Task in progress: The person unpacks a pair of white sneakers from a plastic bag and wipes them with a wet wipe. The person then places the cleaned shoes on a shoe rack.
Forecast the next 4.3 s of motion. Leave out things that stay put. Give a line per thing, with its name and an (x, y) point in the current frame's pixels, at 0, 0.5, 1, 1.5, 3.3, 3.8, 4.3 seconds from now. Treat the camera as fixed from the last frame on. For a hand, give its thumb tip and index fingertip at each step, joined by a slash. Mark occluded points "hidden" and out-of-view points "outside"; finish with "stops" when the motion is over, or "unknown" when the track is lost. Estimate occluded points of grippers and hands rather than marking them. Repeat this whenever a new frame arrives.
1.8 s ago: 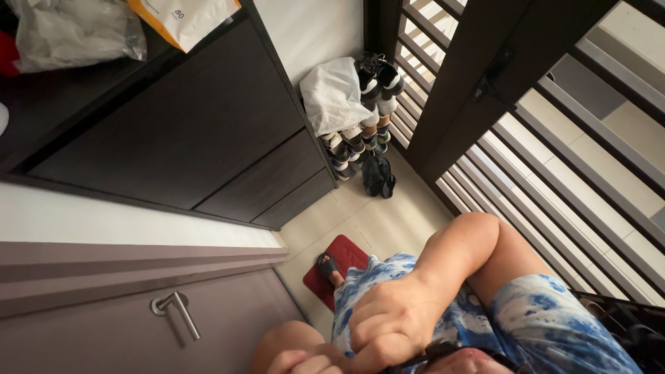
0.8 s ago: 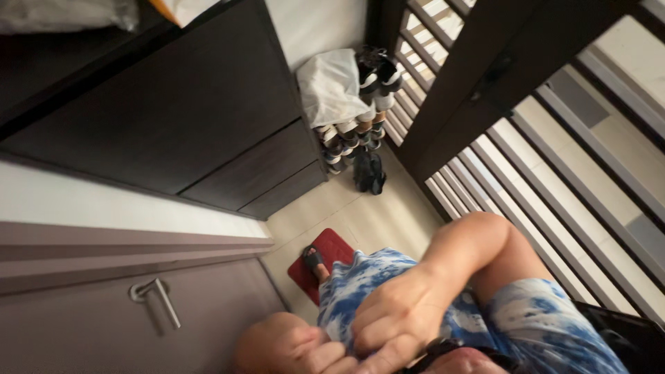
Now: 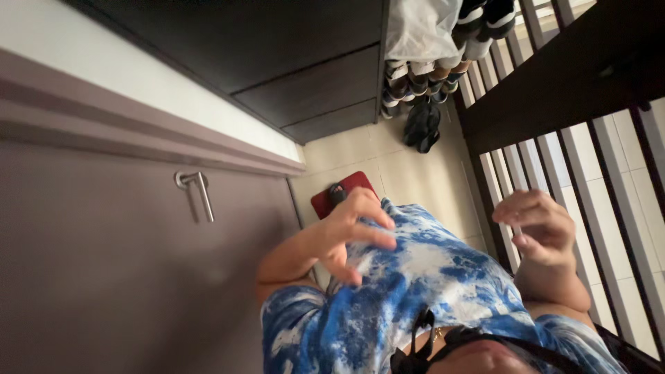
white plastic bag: (421, 29) (421, 29) (421, 29) (421, 29) hidden (456, 59) (395, 117)
left hand: (357, 285)/(390, 245) (389, 311)/(404, 327) (393, 258)/(404, 273) (379, 152)/(389, 124) (392, 145)/(391, 137) (423, 102)/(405, 76) (371, 119)/(371, 117)
right hand: (518, 239)/(511, 225) (543, 311)/(537, 316) (490, 273)/(481, 280) (514, 32)/(504, 34) unknown

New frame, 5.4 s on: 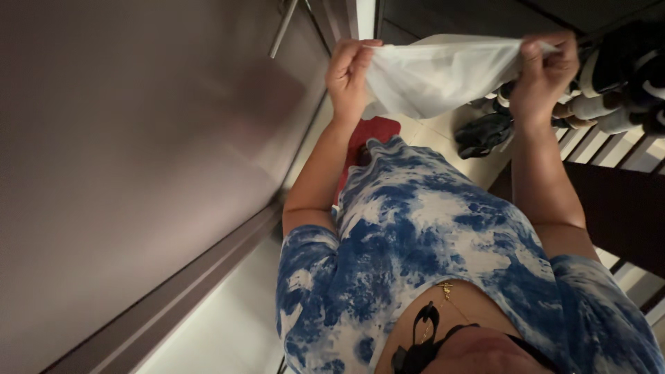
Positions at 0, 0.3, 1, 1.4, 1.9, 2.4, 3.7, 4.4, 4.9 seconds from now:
white plastic bag: (442, 75) (426, 65) (420, 104) (423, 89) (424, 99) (444, 91) (432, 91) (414, 88) (423, 83)
left hand: (367, 50)/(371, 43) (386, 48)/(387, 43) (422, 72)/(422, 72) (394, 35)/(395, 36) (430, 51)/(428, 50) (428, 77)/(419, 57) (406, 101)/(431, 51) (417, 115)/(436, 75) (421, 117)/(431, 67)
right hand: (529, 44)/(531, 49) (490, 44)/(496, 36) (426, 94)/(437, 85) (475, 116)/(483, 114) (447, 111)/(454, 100) (478, 76)/(477, 78) (449, 99)/(457, 83) (448, 103)/(454, 100) (432, 102)/(443, 97)

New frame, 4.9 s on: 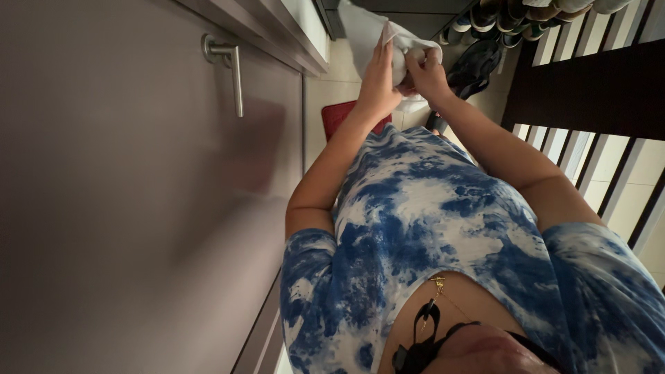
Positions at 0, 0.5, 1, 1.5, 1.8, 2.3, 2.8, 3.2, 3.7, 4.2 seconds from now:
white plastic bag: (390, 50) (390, 57) (407, 65) (410, 68) (412, 70) (400, 75) (388, 72) (401, 102) (408, 96) (440, 70)
white sneaker: hidden hidden hidden hidden hidden (441, 79) (438, 90) (427, 89) (488, 66) (633, 58)
white sneaker: hidden hidden hidden hidden hidden hidden (458, 110) (480, 109) (554, 97) (660, 112)
left hand: (403, 87)/(392, 34) (391, 81)/(390, 32) (391, 91)/(401, 42) (380, 72)/(365, 44) (375, 91)/(384, 103) (374, 104)/(361, 86) (384, 98)/(350, 49) (380, 107)/(379, 65) (371, 107)/(371, 78) (393, 106)/(393, 80)
right hand: (407, 65)/(415, 54) (411, 75)/(412, 58) (424, 46)/(432, 44) (452, 33)/(450, 31) (471, 24)/(452, 22) (477, 18)/(458, 22) (454, 35)/(433, 46) (458, 59)/(449, 60) (552, 45)/(532, 53) outside

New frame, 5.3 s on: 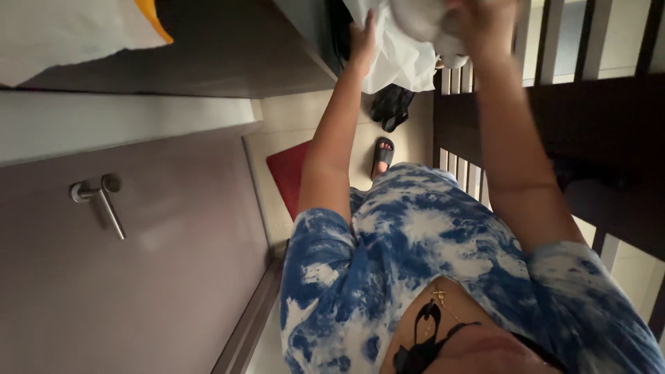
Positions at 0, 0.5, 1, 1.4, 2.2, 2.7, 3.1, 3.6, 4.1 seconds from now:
white plastic bag: (397, 54) (400, 76) stops
white sneaker: (421, 17) (370, 19) (380, 37) (375, 39) (370, 32) (361, 28) (361, 28) hidden hidden
white sneaker: (452, 44) (404, 13) (411, 29) (428, 36) (496, 29) (458, 30) (439, 36) (428, 38) (438, 39)
left hand: (372, 4)/(363, 7) (369, 36)/(355, 3) (388, 82)/(380, 52) (387, 77)/(377, 55) (390, 73)/(379, 41) (449, 35)/(403, 3) (409, 20)/(400, 10) (400, 29)/(393, 18) (405, 31)/(397, 18)
right hand: (460, 4)/(456, 4) (379, 52)/(387, 43) (401, 73)/(406, 46) (438, 42)/(440, 39) (500, 35)/(498, 50) (458, 59)/(460, 69) (436, 66)/(444, 62) (458, 19)/(470, 17) (467, 34)/(474, 36)

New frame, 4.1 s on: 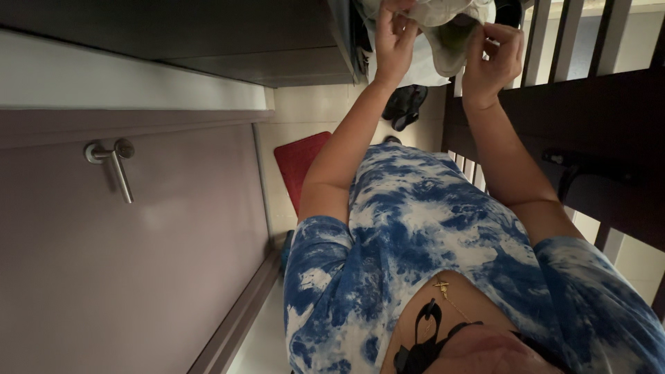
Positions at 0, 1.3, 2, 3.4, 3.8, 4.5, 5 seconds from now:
white plastic bag: (418, 62) (418, 62) (418, 62) (396, 22) (403, 33) (320, 133) (324, 140)
white sneaker: hidden hidden (379, 18) (479, 34) (482, 58) (426, 106) (381, 138)
white sneaker: (449, 29) (452, 64) (421, 37) (484, 91) (496, 107) (438, 133) hidden
left hand: (417, 20)/(410, 6) (406, 39)/(397, 17) (391, 51)/(393, 21) (380, 33)/(350, 16) (387, 60)/(382, 44) (285, 104)/(290, 98) (274, 95)/(272, 86)
right hand: (478, 25)/(485, 27) (469, 69)/(465, 67) (426, 40)/(402, 9) (494, 31)/(506, 20) (508, 54)/(531, 25) (427, 109)/(422, 95) (367, 111)/(372, 104)

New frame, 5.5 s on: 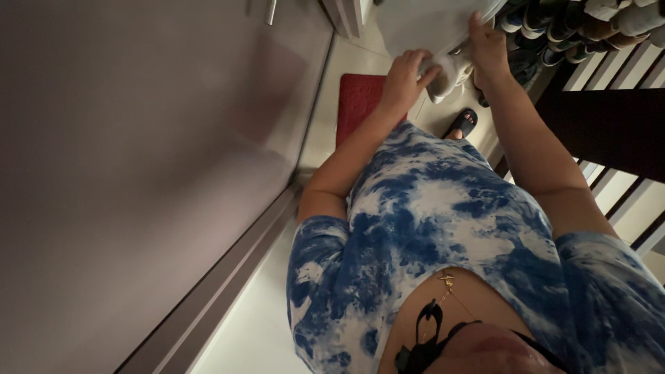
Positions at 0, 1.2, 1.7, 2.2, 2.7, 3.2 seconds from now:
white plastic bag: (428, 25) (387, 38) (381, 49) (374, 67) (352, 75) (321, 44)
white sneaker: (447, 76) (492, 35) (500, 34) (508, 34) (442, 68) (442, 61)
white sneaker: hidden (483, 79) (476, 71) (469, 64) (432, 94) (479, 87)
left hand: (438, 70)/(430, 56) (365, 53)/(360, 11) (354, 55)/(371, 16) (364, 60)/(374, 18) (358, 60)/(371, 15) (377, 65)/(395, 16)
right hand: (475, 15)/(464, 36) (523, 20)/outside unknown

